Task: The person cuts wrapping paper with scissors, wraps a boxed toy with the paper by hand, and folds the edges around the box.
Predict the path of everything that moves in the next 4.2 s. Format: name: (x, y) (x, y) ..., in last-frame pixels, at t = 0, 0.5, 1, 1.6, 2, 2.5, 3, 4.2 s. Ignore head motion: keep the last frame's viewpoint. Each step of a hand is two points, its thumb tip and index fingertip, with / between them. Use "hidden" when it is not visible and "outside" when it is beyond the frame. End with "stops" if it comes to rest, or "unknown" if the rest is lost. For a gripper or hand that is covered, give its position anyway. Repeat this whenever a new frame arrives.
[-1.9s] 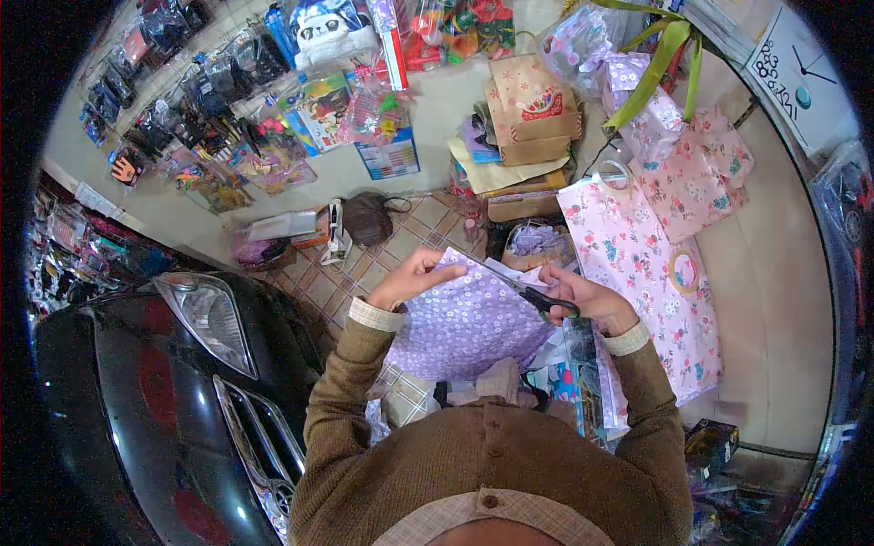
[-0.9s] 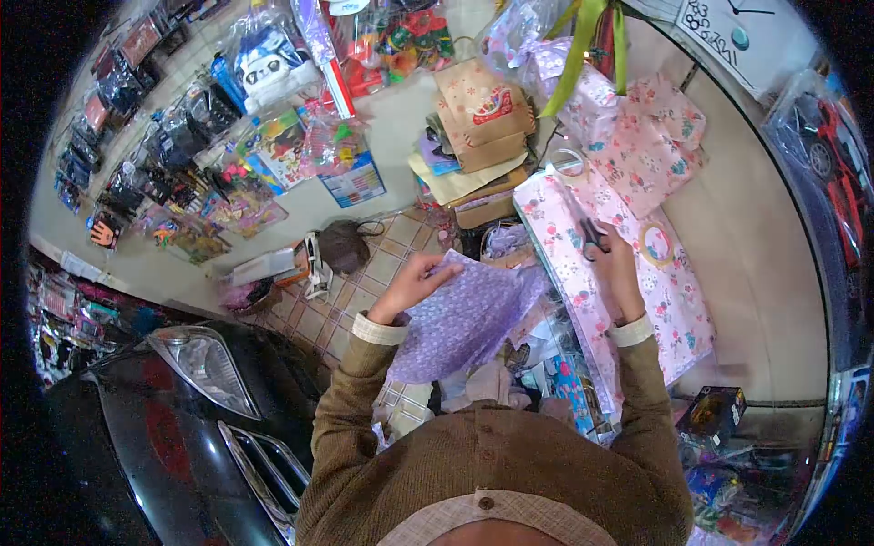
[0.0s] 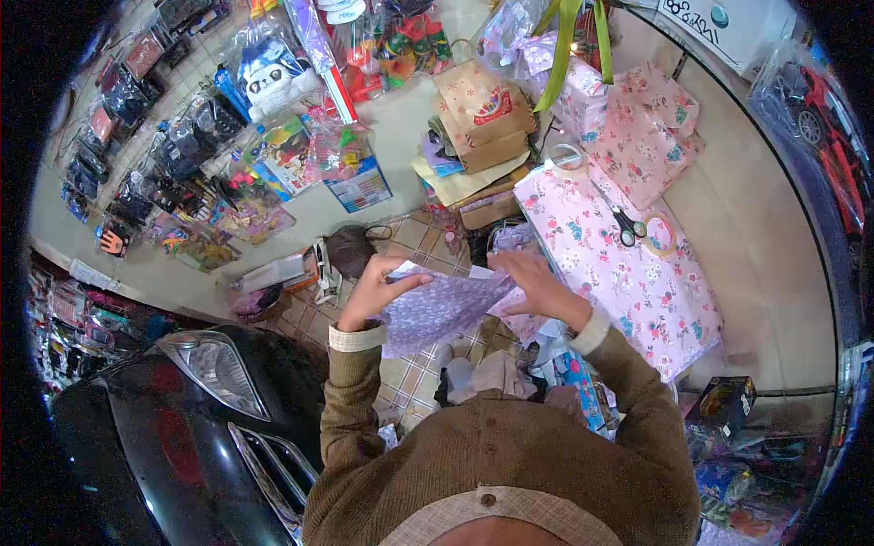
purple patterned wrapping paper sheet: (440, 306) (416, 310) (413, 238) (423, 253) (396, 268) (351, 310) (370, 301) (422, 282)
purple patterned wrapping paper sheet: hidden hidden hidden hidden (401, 250) (430, 289) (446, 272) (523, 298)
left hand: (424, 278)/(423, 274) (346, 253)/(341, 245) (434, 281)/(409, 260) (358, 277)/(367, 267) (334, 281)/(337, 272) (351, 339)/(358, 333) (350, 337)/(352, 330) (409, 311)/(411, 311)
right hand: (506, 300)/(499, 257) (476, 291)/(479, 283) (435, 275)/(437, 261) (445, 244)/(457, 204) (466, 220)/(473, 219) (475, 266)/(475, 258) (480, 276)/(471, 261) (537, 313)/(544, 304)

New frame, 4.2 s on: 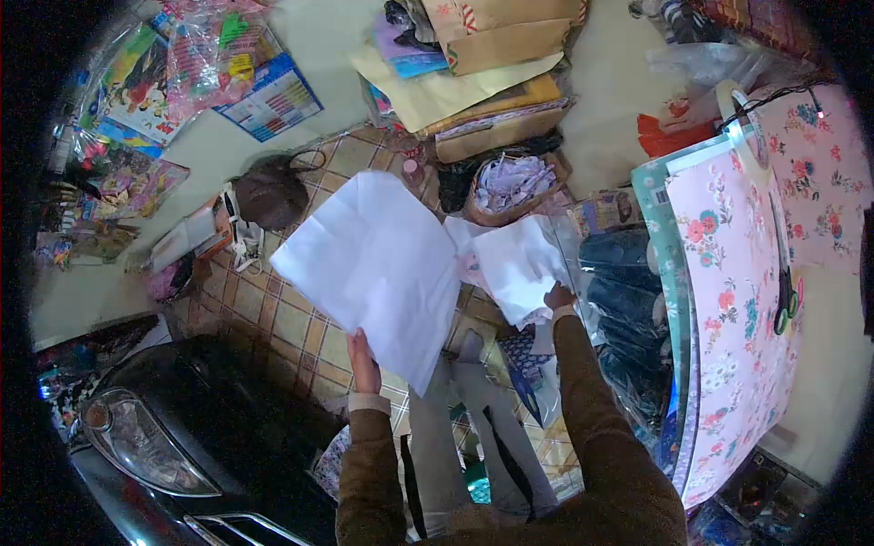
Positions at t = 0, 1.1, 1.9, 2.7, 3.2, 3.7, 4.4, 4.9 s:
purple patterned wrapping paper sheet: (374, 270) (375, 277) (270, 312) (754, 517) (736, 486) (715, 462) (727, 469) (728, 465)
purple patterned wrapping paper sheet: (522, 268) (547, 255) (552, 326) stops
beige tape roll: (798, 298) (798, 298) (798, 298) (798, 298) (798, 298) (798, 301) (796, 292) (787, 281)
left hand: (358, 330)/(361, 321) (365, 328)/(365, 326) (230, 439)/(246, 408) (626, 542)/(615, 498) (733, 530)/(745, 510) (713, 473)/(754, 435) (721, 472)/(760, 446) (718, 473)/(756, 446)
right hand: (545, 297)/(553, 282) (552, 253)/(555, 236) (412, 357)/(434, 276) unknown

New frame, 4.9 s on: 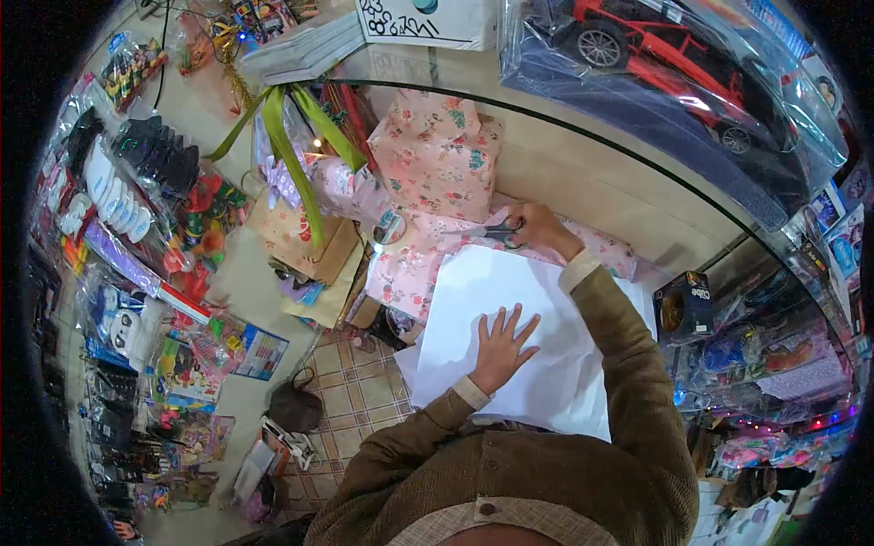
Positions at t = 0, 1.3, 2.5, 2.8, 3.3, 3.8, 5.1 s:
purple patterned wrapping paper sheet: (530, 341) (566, 288) (558, 316) (558, 319) (570, 321) (591, 332) (552, 331)
black-handled scissors: (494, 232) (413, 271) (426, 249) stops
black boxed puzzle cube: (683, 306) (683, 306) (683, 306) (683, 306) (700, 293) (561, 286) (566, 305)
beige tape roll: (505, 224) (418, 251) (432, 260) stops
left hand: (537, 349)/(538, 316) (557, 289)/(560, 261) (531, 297)/(516, 236) (539, 302)/(544, 277) (575, 350)/(577, 319) (483, 302)/(481, 290) (425, 340)/(434, 325)
right hand: (513, 241)/(514, 227) (432, 278)/(425, 262) (578, 310)/(583, 284) (655, 308)/(679, 284) (688, 325)/(724, 299) (605, 290)/(593, 270) (581, 351)/(582, 325)

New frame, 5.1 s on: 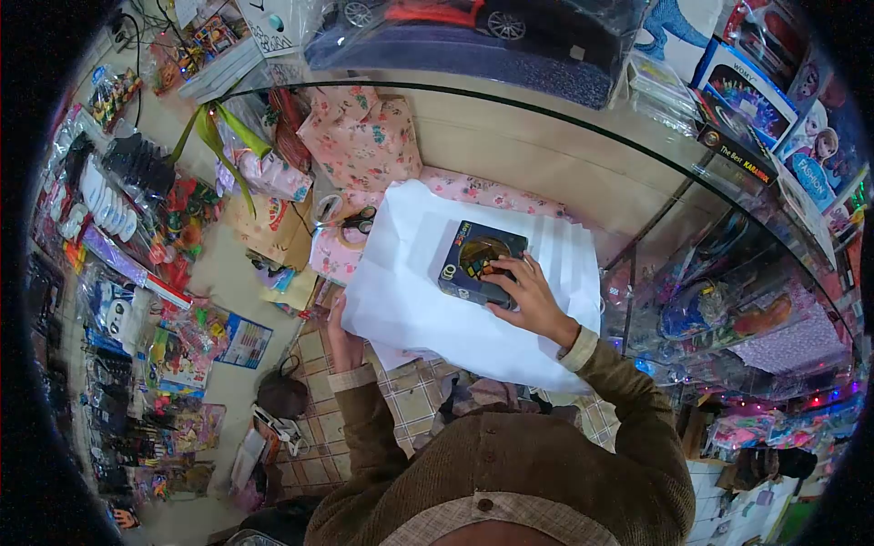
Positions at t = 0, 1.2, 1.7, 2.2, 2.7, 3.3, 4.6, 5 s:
purple patterned wrapping paper sheet: (467, 289) (496, 288) (490, 293) (479, 278) (474, 267) (462, 254) (462, 267) (469, 272)
black boxed puzzle cube: (482, 263) (490, 260) (473, 268) (446, 290) (457, 270) (462, 271) (467, 258) (458, 250)
left hand: (338, 298)/(350, 286) (451, 315)/(470, 301) (428, 272)/(453, 262) (358, 244)/(374, 216) (402, 286)/(365, 236) (419, 295)/(381, 282) (399, 299)/(391, 283) (389, 271)/(387, 259)
right hand: (493, 308)/(488, 280) (460, 305)/(468, 259) (479, 309)/(501, 229) (468, 341)/(485, 265) (479, 317)/(497, 244) (477, 321)/(496, 253) (487, 298)/(496, 264) (480, 286)/(487, 253)

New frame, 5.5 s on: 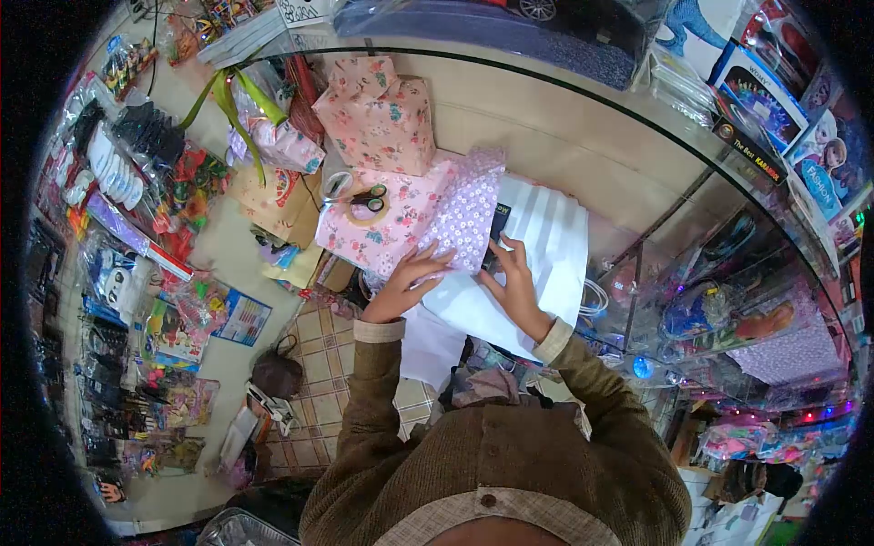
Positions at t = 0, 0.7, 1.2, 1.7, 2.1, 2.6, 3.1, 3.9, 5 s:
purple patterned wrapping paper sheet: (503, 257) (500, 251) (465, 248) (463, 248) (457, 252) (459, 240) (461, 238) (457, 234) (457, 261)
black boxed puzzle cube: (496, 235) (490, 226) (470, 226) stops
left hand: (441, 281)/(453, 269) (463, 273)/(448, 217) (372, 241)/(372, 235) (383, 283)/(393, 294) (375, 308)/(394, 335) (376, 293)/(404, 310) (376, 254)/(407, 255) (371, 251)/(401, 249) (341, 299)/(362, 294)
right hand: (481, 272)/(490, 240) (477, 269)/(485, 234) (485, 267)/(491, 238) (478, 326)/(466, 299) (495, 326)/(495, 318) (502, 301)/(503, 289) (510, 263)/(513, 259) (522, 253)/(515, 245) (534, 359)/(515, 335)

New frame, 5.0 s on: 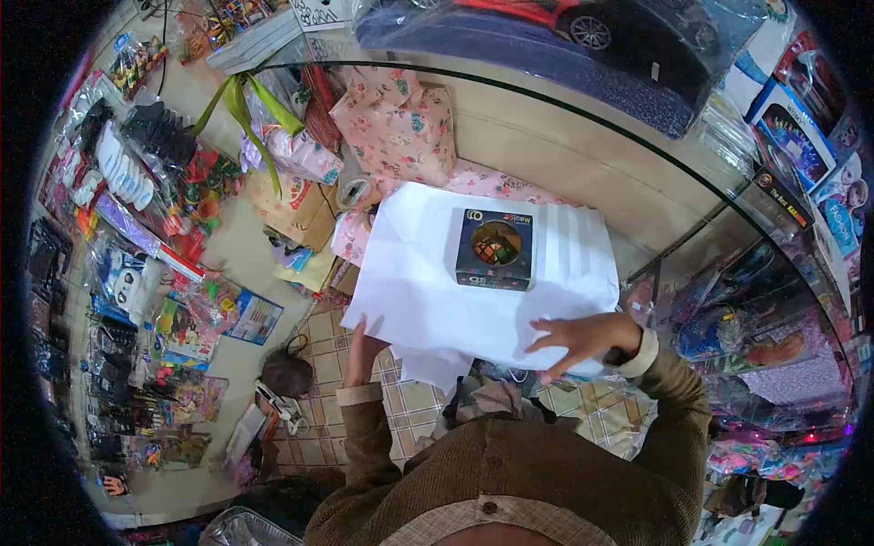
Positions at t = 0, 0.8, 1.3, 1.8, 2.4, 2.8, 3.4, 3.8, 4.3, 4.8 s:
purple patterned wrapping paper sheet: (478, 280) (486, 279) (497, 279) (493, 275) (516, 284) (527, 273) (521, 287) (516, 287) (509, 301) (512, 297)
black boxed puzzle cube: (494, 248) (493, 268) (487, 282) (486, 276) (487, 288) (510, 287) (507, 303) (506, 295) (500, 288) (500, 283)
left hand: (358, 314)/(379, 307) (366, 293)/(373, 288) (385, 263)/(398, 257) (370, 267)/(387, 259) (416, 260)/(427, 251) (490, 295)/(490, 269) (498, 322)/(495, 284) (493, 319)/(494, 288) (477, 303)/(482, 280) (470, 296)/(478, 278)
right hand: (552, 382)/(533, 356) (497, 305)/(509, 284) (488, 316)/(506, 301) (485, 312)/(504, 295) (475, 319)/(499, 298) (477, 304)/(503, 274) (527, 313)/(497, 262) (513, 297)/(493, 264) (510, 294)/(502, 266) (530, 372)/(509, 329)

